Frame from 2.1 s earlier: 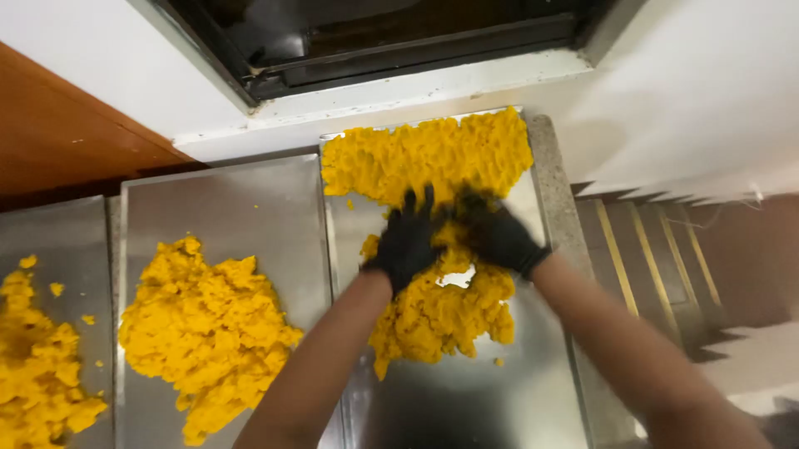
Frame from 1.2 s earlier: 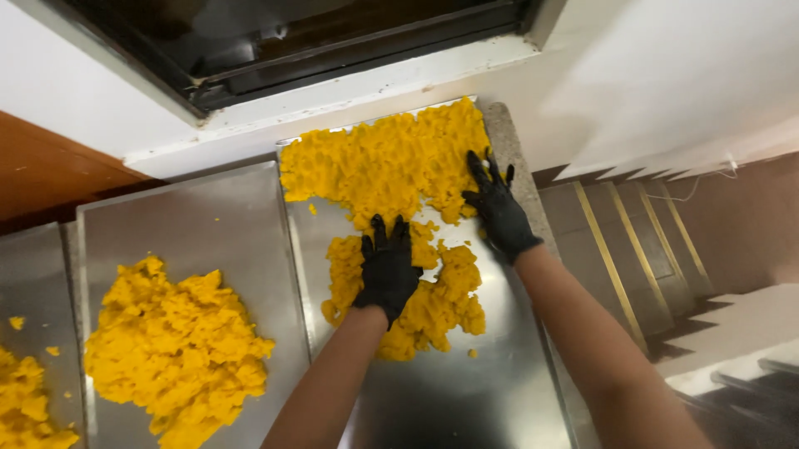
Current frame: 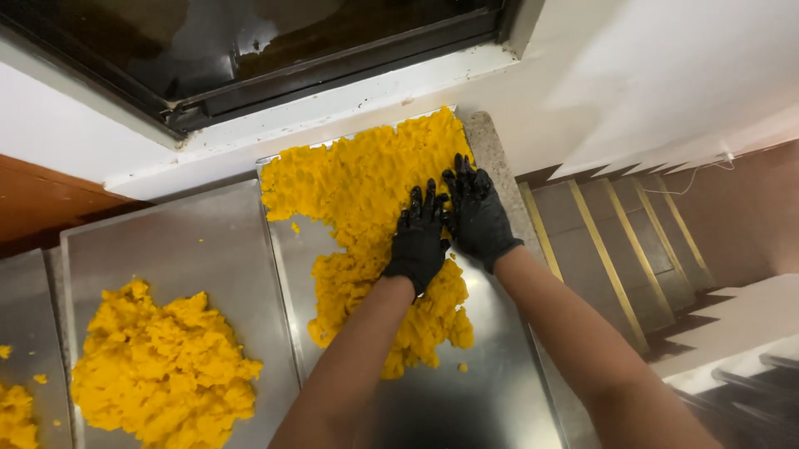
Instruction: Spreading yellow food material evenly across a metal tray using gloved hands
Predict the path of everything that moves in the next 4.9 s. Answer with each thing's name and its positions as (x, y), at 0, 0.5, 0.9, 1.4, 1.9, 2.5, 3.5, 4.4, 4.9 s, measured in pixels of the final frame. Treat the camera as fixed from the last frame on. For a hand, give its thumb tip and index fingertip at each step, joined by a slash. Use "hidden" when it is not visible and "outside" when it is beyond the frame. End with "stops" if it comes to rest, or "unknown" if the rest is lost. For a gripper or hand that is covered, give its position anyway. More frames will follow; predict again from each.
yellow dough mass: (375, 224) (381, 228) (378, 230) (380, 230) (382, 223) (385, 227) (389, 238) (380, 235) (377, 236)
left hand: (447, 237)/(444, 202) (450, 256)/(450, 216) (440, 218)/(436, 182) (442, 227)/(442, 192) (422, 213)/(415, 172) (438, 245)/(426, 202) (375, 257)/(363, 224) (340, 265)/(324, 260) (325, 237)/(306, 202)
right hand: (442, 211)/(444, 173) (456, 248)/(458, 212) (449, 201)/(445, 175) (445, 211)/(443, 181) (468, 203)/(462, 174) (447, 245)/(444, 205) (407, 271)/(393, 238) (345, 235)/(346, 209) (322, 285)/(318, 245)

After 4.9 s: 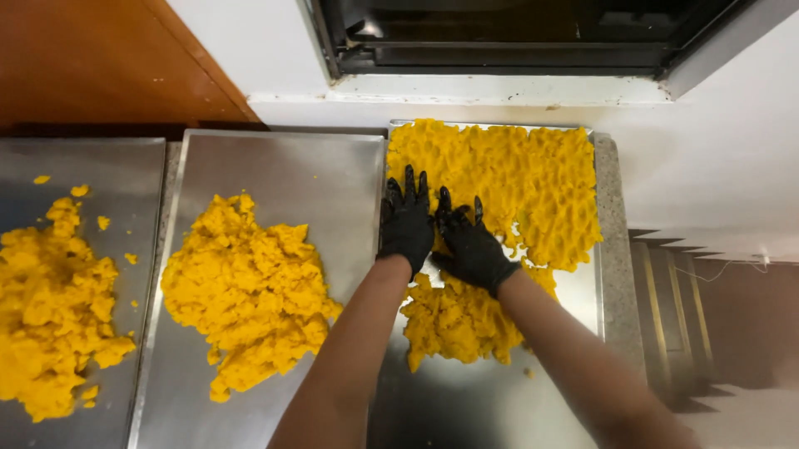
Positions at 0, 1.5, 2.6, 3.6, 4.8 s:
left hand: (428, 214)/(425, 176) (422, 269)/(412, 224) (433, 251)/(427, 216) (477, 250)/(480, 211) (464, 223)/(467, 197)
right hand: (426, 257)/(430, 218) (423, 197)/(410, 184) (448, 269)/(451, 240) (481, 252)/(483, 223) (472, 237)/(476, 205)

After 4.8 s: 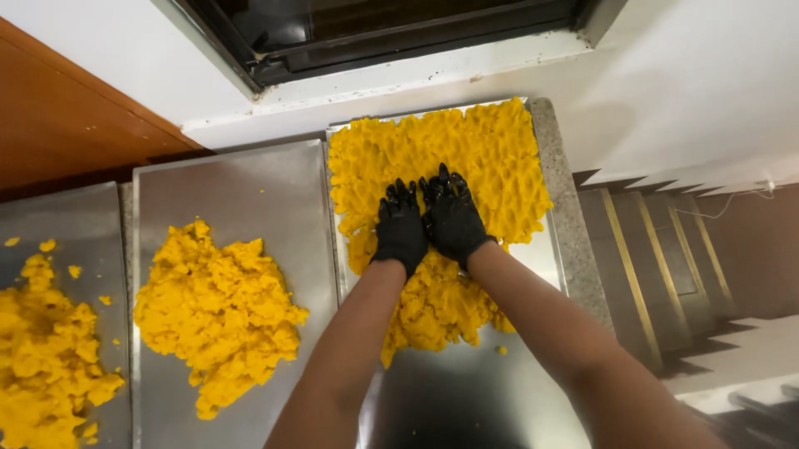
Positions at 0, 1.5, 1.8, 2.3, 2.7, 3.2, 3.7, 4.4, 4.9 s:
left hand: (416, 207)/(411, 181) (486, 293)/(481, 252) (504, 298)/(494, 243) (442, 352)/(457, 284) (448, 324)/(439, 279) (453, 303)/(439, 265) (483, 295)/(478, 255) (501, 295)/(501, 257) (497, 250)/(499, 220)
right hand: (422, 219)/(419, 188) (516, 278)/(507, 259) (514, 263)/(511, 234) (506, 291)/(503, 259) (453, 324)/(451, 296) (513, 263)/(519, 237) (502, 268)/(514, 231) (510, 249)/(509, 223) (522, 244)/(512, 228)

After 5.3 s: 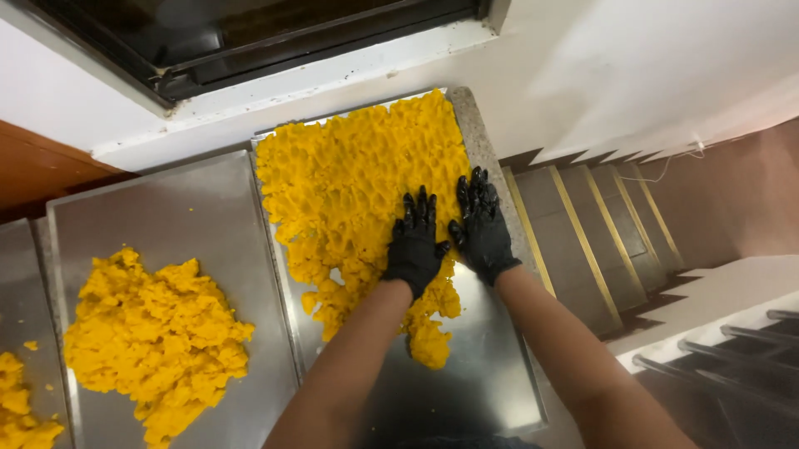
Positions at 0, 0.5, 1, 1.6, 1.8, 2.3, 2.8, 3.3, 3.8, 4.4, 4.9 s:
left hand: (447, 242)/(433, 196) (457, 273)/(448, 230) (435, 253)/(425, 230) (435, 214)/(432, 195) (428, 236)/(436, 207) (433, 249)/(433, 219) (437, 214)/(423, 195) (441, 261)/(434, 240) (451, 340)/(440, 294) (450, 338)/(449, 324) (467, 314)/(476, 278)
right hand: (451, 220)/(458, 181) (449, 265)/(458, 225) (430, 267)/(424, 236) (430, 215)/(423, 186) (435, 227)/(427, 201) (436, 241)/(429, 212) (427, 232)/(420, 207) (441, 262)/(437, 228) (437, 309)/(429, 283) (466, 361)/(467, 321) (468, 321)/(478, 281)

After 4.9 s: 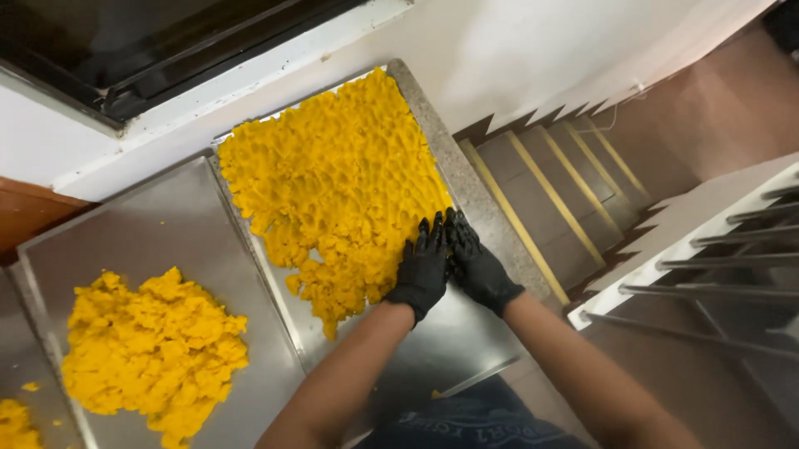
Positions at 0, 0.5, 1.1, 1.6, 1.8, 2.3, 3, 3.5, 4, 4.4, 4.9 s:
left hand: (448, 265)/(449, 230) (449, 266)/(447, 237) (456, 275)/(448, 244) (458, 285)/(450, 254) (451, 274)/(439, 236) (396, 272)/(373, 237) (345, 261)/(328, 229) (318, 260)/(299, 237) (301, 254)/(280, 233) (268, 210)/(250, 194) (294, 222)/(275, 193)
right hand: (451, 271)/(452, 233) (457, 252)/(454, 240) (437, 255)/(432, 230) (455, 263)/(448, 244) (441, 238)/(436, 216) (393, 270)/(383, 241) (345, 267)/(336, 228) (328, 278)/(328, 245) (313, 276)/(282, 234) (268, 254)/(256, 209) (294, 218)/(290, 213)

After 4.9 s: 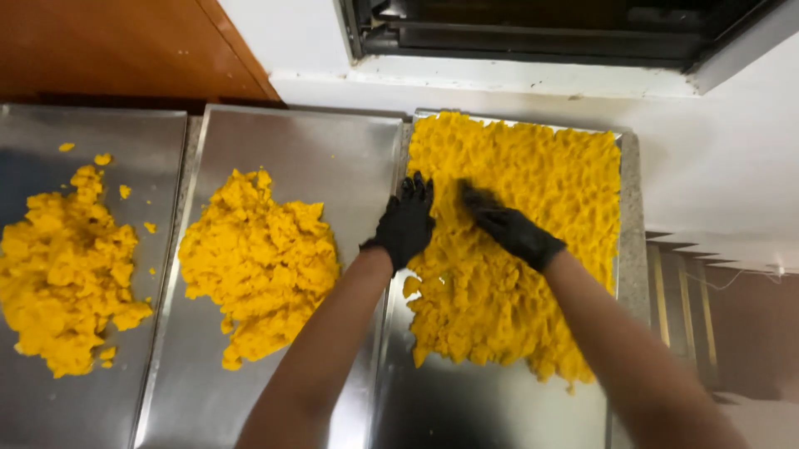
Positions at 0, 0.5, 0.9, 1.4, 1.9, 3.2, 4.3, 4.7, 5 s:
yellow dough mass: (512, 243) (512, 246) (513, 236) (509, 249) (505, 250) (503, 260) (508, 254) (506, 245) (506, 252)
left hand: (437, 219)/(437, 183) (443, 235)/(439, 203) (448, 250)/(446, 212) (446, 288)/(433, 249) (437, 326)/(436, 287) (438, 348)/(453, 304) (505, 292)/(507, 271) (502, 322)/(506, 294) (509, 343)/(508, 311)
right hand: (459, 226)/(451, 216) (461, 239)/(460, 224) (447, 236)/(444, 206) (420, 310)/(440, 266) (421, 368)/(438, 317) (473, 330)/(463, 324) (467, 316)/(481, 280) (483, 351)/(500, 300) (482, 359)/(495, 311)

